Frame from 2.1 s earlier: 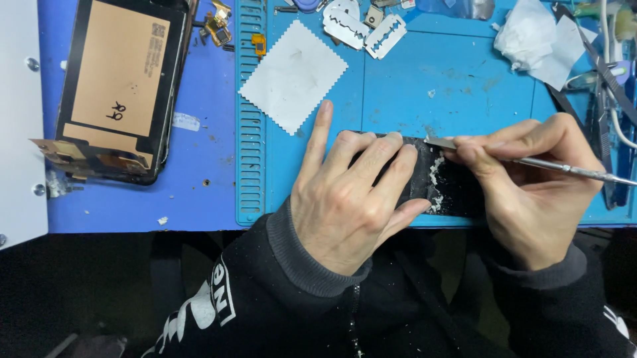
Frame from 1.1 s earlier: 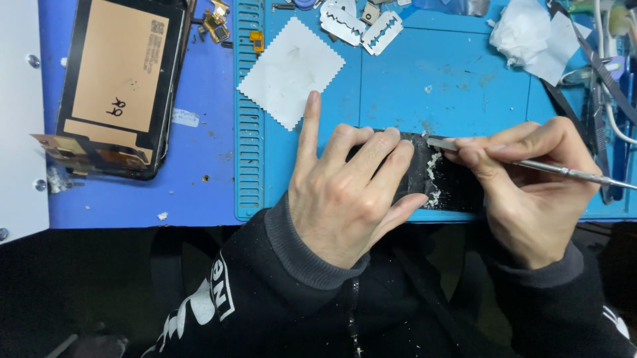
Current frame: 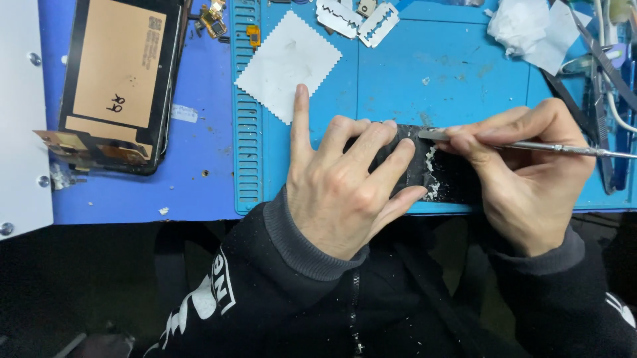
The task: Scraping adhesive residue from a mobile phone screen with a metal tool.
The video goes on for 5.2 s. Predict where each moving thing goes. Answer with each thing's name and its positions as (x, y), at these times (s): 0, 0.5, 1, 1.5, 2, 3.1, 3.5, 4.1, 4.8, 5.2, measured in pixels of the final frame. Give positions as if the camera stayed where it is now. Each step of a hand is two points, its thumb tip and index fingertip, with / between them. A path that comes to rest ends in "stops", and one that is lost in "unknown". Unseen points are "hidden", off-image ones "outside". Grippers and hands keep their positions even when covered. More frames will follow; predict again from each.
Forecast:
metal scraper tool with flat blade: (527, 145) (543, 141) (544, 139) (550, 142) (550, 141) (541, 144) (537, 145) (553, 145) (548, 150) (556, 153)
left hand: (411, 196)/(405, 144) (412, 195)/(407, 144) (412, 195)/(406, 145) (413, 196)/(407, 145) (413, 194)/(408, 144) (412, 196)/(406, 146) (413, 196)/(408, 145) (414, 197)/(408, 148) (417, 207)/(407, 147) (416, 206)/(406, 147)
right hand: (468, 128)/(504, 138) (490, 128)/(529, 132) (485, 125)/(523, 135) (484, 125)/(524, 134) (484, 125)/(525, 131) (478, 129)/(515, 139) (476, 130)/(514, 131) (483, 131)/(522, 140) (483, 136)/(523, 139) (492, 134)/(531, 145)

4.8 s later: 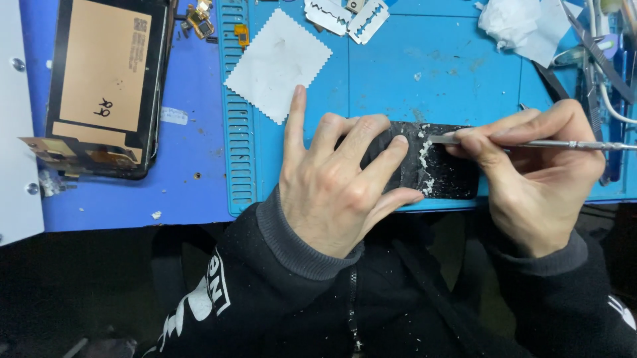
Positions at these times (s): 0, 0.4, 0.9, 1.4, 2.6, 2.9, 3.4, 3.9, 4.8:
metal scraper tool with flat blade: (539, 143) (547, 146) (544, 145) (540, 143) (542, 145) (544, 147) (543, 152) (546, 154) (541, 181)
left hand: (410, 204)/(399, 144) (409, 203)/(398, 144) (411, 203)/(400, 143) (411, 204)/(401, 145) (411, 204)/(401, 144) (412, 203)/(402, 144) (410, 202)/(400, 142) (411, 201)/(400, 142) (415, 199)/(416, 123)
right hand: (474, 131)/(514, 132) (483, 128)/(523, 139) (482, 129)/(522, 138) (476, 132)/(517, 140) (475, 132)/(514, 141) (478, 132)/(517, 141) (476, 132)/(516, 142) (479, 135)/(520, 141) (468, 146)/(509, 153)

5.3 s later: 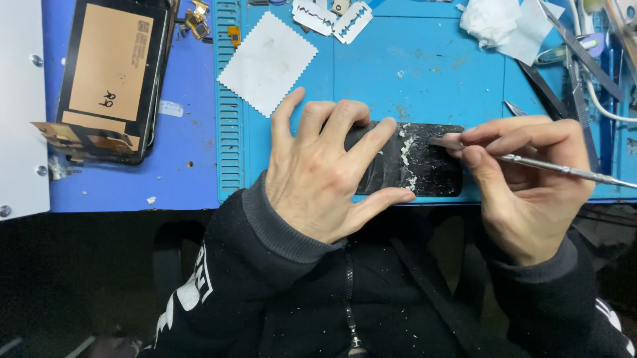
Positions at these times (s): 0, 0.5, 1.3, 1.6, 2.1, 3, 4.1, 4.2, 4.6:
metal scraper tool with flat blade: (533, 164) (520, 171) (514, 174) (513, 171) (513, 172) (512, 165) (516, 165) (510, 165) (517, 167)
right hand: (472, 144)/(507, 138) (452, 146)/(486, 151) (450, 143)/(485, 153) (451, 143)/(483, 154) (449, 143)/(481, 154) (452, 143)/(484, 149) (447, 146)/(480, 152) stops

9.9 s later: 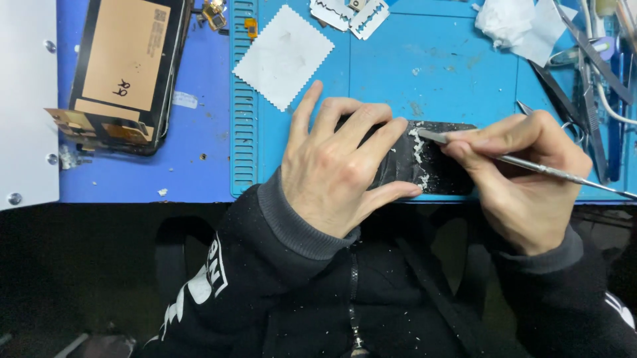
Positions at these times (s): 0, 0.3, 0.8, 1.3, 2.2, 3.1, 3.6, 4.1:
metal scraper tool with flat blade: (526, 164) (528, 162) (527, 161) (527, 161) (522, 160) (529, 159) (523, 162) (534, 153)
right hand: (456, 142)/(490, 151) (461, 143)/(493, 152) (461, 143)/(495, 150) (458, 141)/(491, 147) (454, 142)/(487, 151) (458, 139)/(490, 148) (453, 141)/(486, 149) (466, 135)/(504, 138)

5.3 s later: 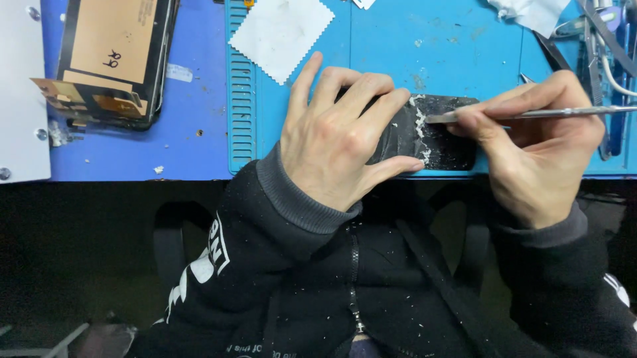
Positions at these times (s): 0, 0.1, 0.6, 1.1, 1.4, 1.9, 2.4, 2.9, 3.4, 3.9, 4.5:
right hand: (475, 107)/(513, 108) (472, 107)/(507, 114) (474, 107)/(508, 113) (474, 110)/(507, 115) (475, 107)/(512, 107) (471, 108)/(506, 110) (472, 108)/(508, 115) (471, 106)/(508, 114) (471, 106)/(508, 109) (467, 114)/(502, 114) (464, 116)/(495, 117)

